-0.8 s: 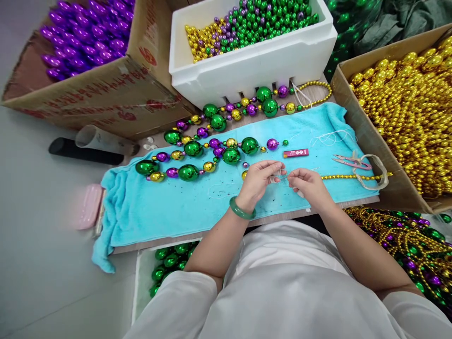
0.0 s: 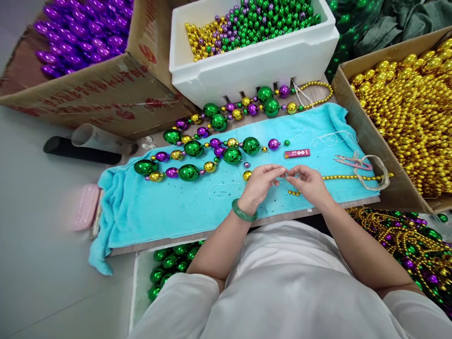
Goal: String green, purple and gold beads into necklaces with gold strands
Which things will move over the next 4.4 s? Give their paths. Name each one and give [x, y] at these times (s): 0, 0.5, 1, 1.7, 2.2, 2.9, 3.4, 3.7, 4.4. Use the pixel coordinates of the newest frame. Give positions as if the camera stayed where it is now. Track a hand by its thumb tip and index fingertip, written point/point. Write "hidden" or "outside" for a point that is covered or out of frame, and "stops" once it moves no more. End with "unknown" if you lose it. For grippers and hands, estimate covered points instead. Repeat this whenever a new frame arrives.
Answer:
long small-bead gold strand: [331, 177] [341, 177] [344, 176] [345, 176] [341, 176] [341, 176] [311, 181] [320, 181] [306, 179]
left hand: [285, 170]/[286, 171] [295, 175]/[293, 176] [293, 164]/[294, 165] [305, 174]/[301, 176] [300, 168]/[301, 172] [298, 165]/[296, 167] [294, 168]/[291, 174] [281, 171]/[280, 175] [255, 182]/[254, 183]
right hand: [287, 178]/[289, 177] [292, 173]/[293, 176] [310, 162]/[307, 166] [303, 168]/[302, 170] [302, 166]/[304, 169] [301, 168]/[297, 168] [316, 160]/[313, 164] [330, 162]/[325, 164] [360, 171]/[352, 166]

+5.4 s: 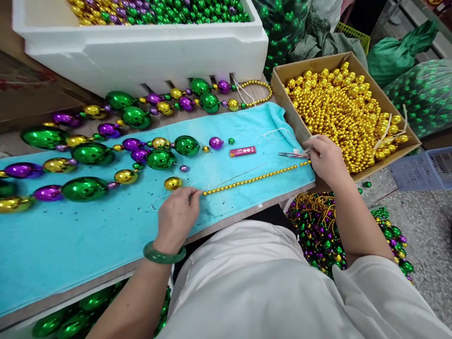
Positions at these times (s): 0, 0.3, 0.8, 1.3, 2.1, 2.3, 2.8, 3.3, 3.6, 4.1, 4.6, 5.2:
long small-bead gold strand: [258, 178] [253, 181] [251, 181] [248, 183] [240, 195] [241, 199] [236, 201] [236, 195] [242, 190] [242, 190] [241, 189] [233, 193]
left hand: [200, 192]/[200, 195] [200, 193]/[200, 196] [199, 193]/[198, 195] [220, 180]/[222, 169] [273, 176]/[273, 184] [251, 182]/[251, 189] [251, 184]/[254, 191] [253, 178]/[255, 186] [220, 190]/[223, 182] [167, 210]/[174, 212] [149, 222]/[157, 214] [158, 219]/[164, 214]
right hand: [312, 149]/[300, 145] [304, 160]/[299, 161] [299, 172]/[292, 168] [284, 171]/[280, 172] [324, 138]/[326, 139] [322, 136]/[321, 137] [262, 174]/[264, 176] [250, 188]/[240, 177] [269, 178]/[272, 180] unknown

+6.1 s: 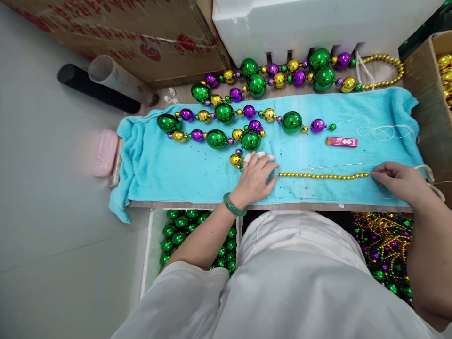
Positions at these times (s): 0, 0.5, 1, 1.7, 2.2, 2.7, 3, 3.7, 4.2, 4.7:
long small-bead gold strand: [321, 176] [318, 177] [321, 176] [317, 175] [316, 175] [315, 174] [318, 174] [327, 173] [290, 172] [299, 171]
left hand: [275, 178]/[277, 168] [262, 178]/[265, 169] [274, 176]/[275, 173] [290, 177]/[291, 169] [291, 176]/[292, 170] [297, 175]/[299, 171] [318, 178]/[317, 173] [319, 175]/[318, 173] [331, 175]/[330, 174] [343, 175]/[340, 173]

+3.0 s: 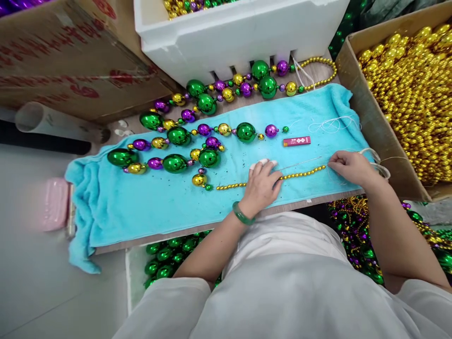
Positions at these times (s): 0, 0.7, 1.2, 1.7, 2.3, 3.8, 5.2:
long small-bead gold strand: [282, 178] [291, 175] [254, 182] [262, 179] [268, 178] [279, 172] [283, 174]
left hand: [281, 182]/[281, 177] [282, 179]/[282, 177] [292, 177]/[292, 175] [303, 174]/[301, 172] [314, 170]/[312, 167] [285, 159]/[280, 161] [303, 163]/[298, 168]
right hand: [330, 164]/[331, 166] [331, 164]/[331, 166] [332, 163]/[330, 165] [334, 163]/[330, 164] [332, 162]/[329, 163] [352, 155]/[345, 150] [367, 138]/[362, 142]

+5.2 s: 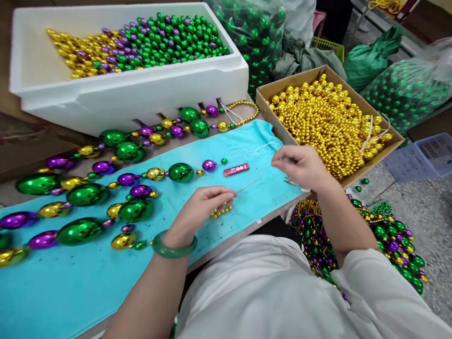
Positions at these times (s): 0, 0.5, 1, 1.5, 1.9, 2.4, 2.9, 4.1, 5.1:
long small-bead gold strand: [220, 210] [208, 211] [213, 207] [215, 209] [218, 204] [213, 214] [204, 206] [164, 220] [180, 210]
large-bead green, purple and gold necklace: [106, 204] [106, 204] [106, 204] [106, 204] [106, 204] [106, 204] [89, 217] [72, 219] [90, 210]
short small-bead gold strand: hidden [340, 144] [388, 82] [339, 125] [313, 148] [289, 169] [277, 177] [289, 169] [289, 169]
left hand: [237, 195]/[236, 199] [199, 199]/[198, 203] [205, 216]/[208, 221] [210, 213]/[212, 219] [222, 214]/[223, 217] [221, 205]/[223, 209] [189, 231]/[197, 226] [226, 186]/[234, 179] [244, 192]/[242, 193]
right hand: [273, 166]/[272, 168] [356, 103]/[357, 111] outside unknown

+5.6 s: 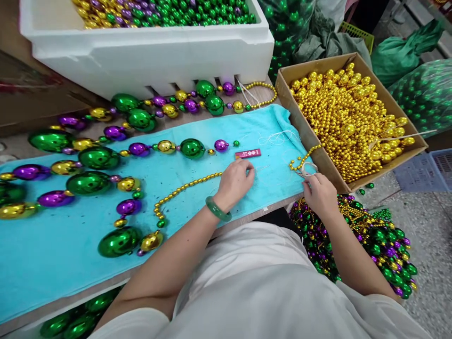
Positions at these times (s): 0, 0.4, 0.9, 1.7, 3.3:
long small-bead gold strand: [189, 185] [188, 186] [180, 190] [181, 189] [149, 201]
pink thread snips with cord loop: [305, 174] [307, 177] [286, 196] [263, 196] hidden
left hand: [251, 170]/[253, 171] [249, 174]/[248, 176] [250, 176]/[250, 178] [247, 185]/[250, 186] [207, 188]/[211, 191]
right hand: [306, 183]/[305, 183] [309, 182]/[309, 183] [285, 192]/[283, 184] [261, 187]/[255, 195] [238, 145]/[234, 146]

